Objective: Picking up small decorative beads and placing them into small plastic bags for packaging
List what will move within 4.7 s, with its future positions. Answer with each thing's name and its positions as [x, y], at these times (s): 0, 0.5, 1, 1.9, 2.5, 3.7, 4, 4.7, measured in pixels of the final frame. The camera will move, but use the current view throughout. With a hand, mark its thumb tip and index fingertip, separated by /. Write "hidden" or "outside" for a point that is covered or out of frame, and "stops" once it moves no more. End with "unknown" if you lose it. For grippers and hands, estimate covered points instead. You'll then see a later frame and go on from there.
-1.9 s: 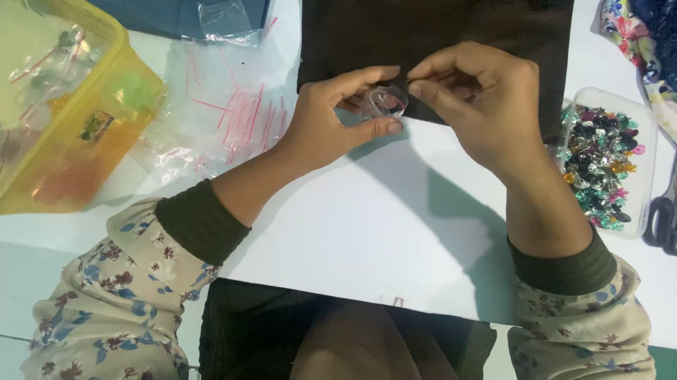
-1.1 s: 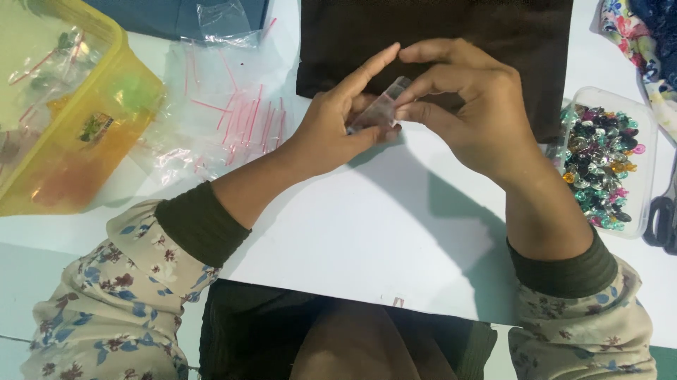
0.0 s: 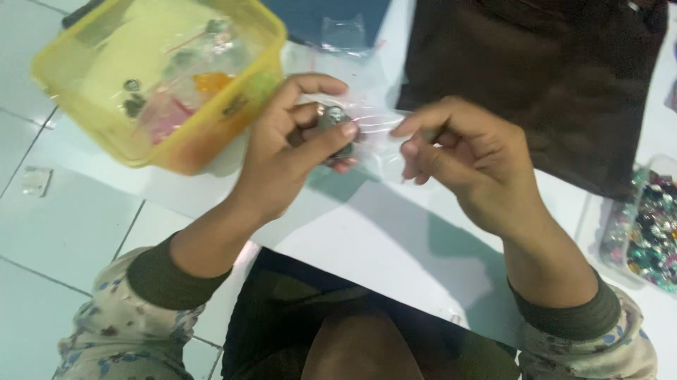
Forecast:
small clear zip bag of dark beads: [354, 135] [116, 61] hidden hidden hidden hidden hidden hidden
left hand: [353, 129]/[342, 94] [121, 43]/[113, 50] [97, 88]/[106, 103] [178, 63]/[196, 73] [574, 184]/[586, 199] [651, 209]/[674, 206] [655, 209]/[673, 212] [661, 209]/[659, 215]
right hand: [406, 147]/[400, 136] [145, 81]/[118, 66] [156, 134]/[166, 124] [311, 115]/[303, 96] [660, 196]/[665, 175] outside/[676, 216] [676, 219]/[676, 214] outside/[675, 214]

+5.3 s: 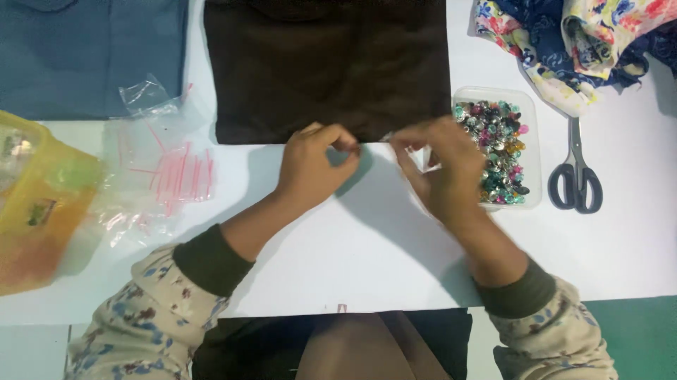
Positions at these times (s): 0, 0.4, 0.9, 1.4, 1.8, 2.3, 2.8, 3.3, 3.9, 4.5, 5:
left hand: [356, 154]/[351, 153] [323, 158]/[321, 154] [319, 151]/[325, 141] [323, 156]/[327, 145] [323, 147]/[328, 135] [401, 146]/[415, 127] [466, 139]/[468, 139] [467, 134]/[471, 134] [472, 131]/[469, 131] [316, 165]/[315, 166] [319, 164]/[314, 166]
right hand: [389, 144]/[388, 137] [346, 150]/[346, 149] [341, 150]/[341, 150] [341, 157]/[341, 150] [346, 155]/[347, 146] [447, 126]/[445, 120] [502, 128]/[488, 115] [501, 133]/[490, 125] [496, 123]/[501, 119] [351, 160]/[350, 167] [344, 165]/[349, 176]

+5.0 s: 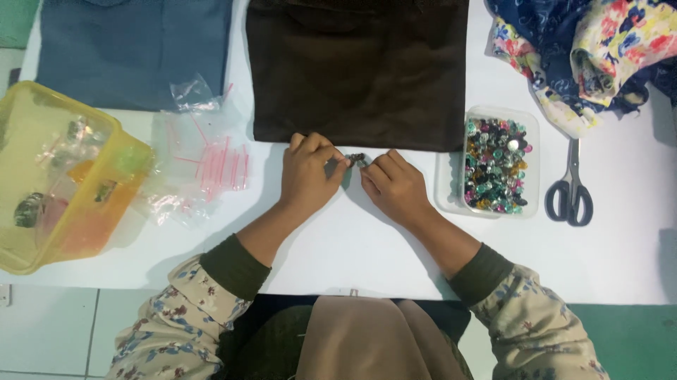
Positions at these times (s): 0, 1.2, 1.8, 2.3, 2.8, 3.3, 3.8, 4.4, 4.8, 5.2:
left hand: [344, 163]/[339, 165] [467, 170]/[471, 160] [495, 161]/[489, 169] [496, 167]/[502, 165] [497, 172]/[498, 165] [428, 150]/[425, 144] [347, 178]/[345, 174] [343, 172]/[341, 161] [374, 174]/[370, 158] [465, 176]/[472, 164]
right hand: [366, 166]/[370, 176] [500, 151]/[499, 147] [524, 150]/[523, 142] [516, 151]/[520, 146] [518, 150]/[520, 146] [476, 153]/[475, 166] [371, 169]/[372, 170] [365, 172]/[369, 171] [382, 177]/[386, 173] [511, 158]/[510, 156]

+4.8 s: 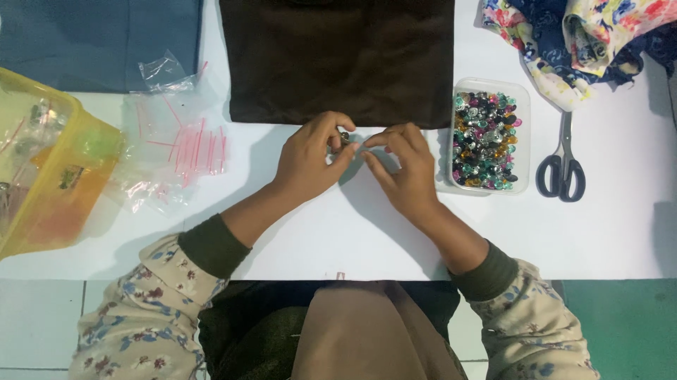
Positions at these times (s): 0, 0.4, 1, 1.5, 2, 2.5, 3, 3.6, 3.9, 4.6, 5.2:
left hand: [355, 149]/[350, 132] [450, 148]/[457, 135] [476, 136]/[483, 138] [469, 116]/[481, 120] [472, 122]/[468, 127] [488, 122]/[480, 124] [393, 115]/[385, 120] [332, 154]/[328, 157] [330, 158]/[325, 162] [287, 115]/[275, 129] [138, 161]/[142, 140]
right hand: [364, 152]/[368, 147] [500, 129]/[499, 127] [507, 138]/[502, 131] [507, 131]/[505, 127] [497, 139]/[496, 133] [505, 133]/[501, 130] [455, 129]/[459, 149] [356, 146]/[356, 148] [350, 150]/[350, 152] [361, 126]/[363, 130] [205, 185]/[191, 176]

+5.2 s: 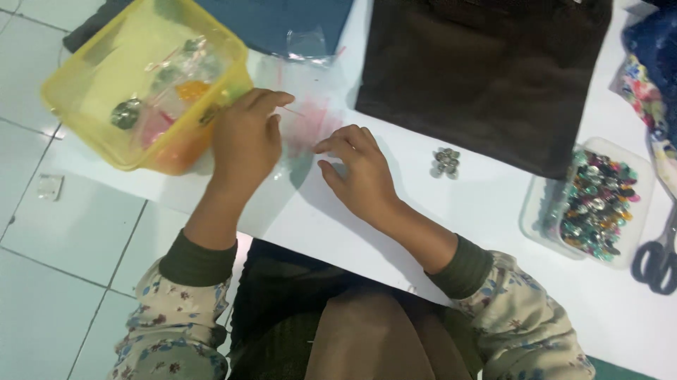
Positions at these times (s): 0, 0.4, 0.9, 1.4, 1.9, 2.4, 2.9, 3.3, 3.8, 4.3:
small clear zip bag with red seal: hidden hidden [309, 78] [308, 81] [310, 80] [339, 111] [428, 148] stops
left hand: [275, 121]/[290, 103] [294, 96]/[305, 50] [290, 99]/[309, 72] [293, 60]/[296, 58] [288, 61]/[295, 57] [349, 96]/[328, 102] [432, 139]/[421, 142] [456, 171]/[454, 127] [451, 169]/[456, 127] [449, 160]/[454, 131]
right hand: [326, 162]/[320, 151] [311, 100]/[304, 80] [312, 93]/[308, 89] [321, 69]/[324, 52] [334, 79]/[329, 57] [353, 88]/[353, 71] [437, 140]/[438, 141] [447, 157]/[451, 147] [449, 156]/[450, 142] [446, 148]/[456, 133]

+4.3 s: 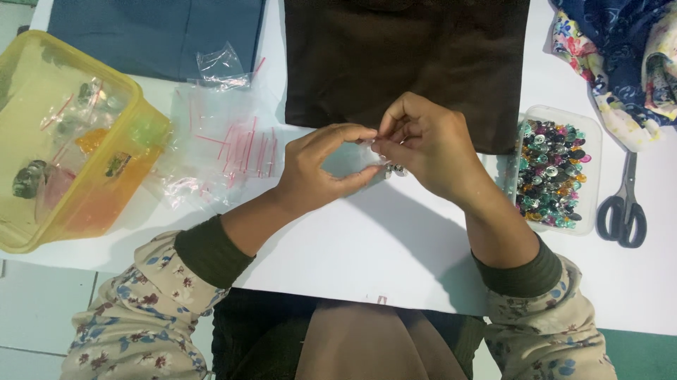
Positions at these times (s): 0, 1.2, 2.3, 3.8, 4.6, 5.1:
small clear zip bag with red seal: [358, 155] [358, 135] stops
left hand: [380, 164]/[376, 134] [374, 151]/[363, 118] stops
right hand: [376, 151]/[381, 134] [394, 126]/[394, 112] [396, 144]/[394, 141] [395, 123]/[394, 113] [409, 149]/[410, 145] [411, 114]/[407, 112]

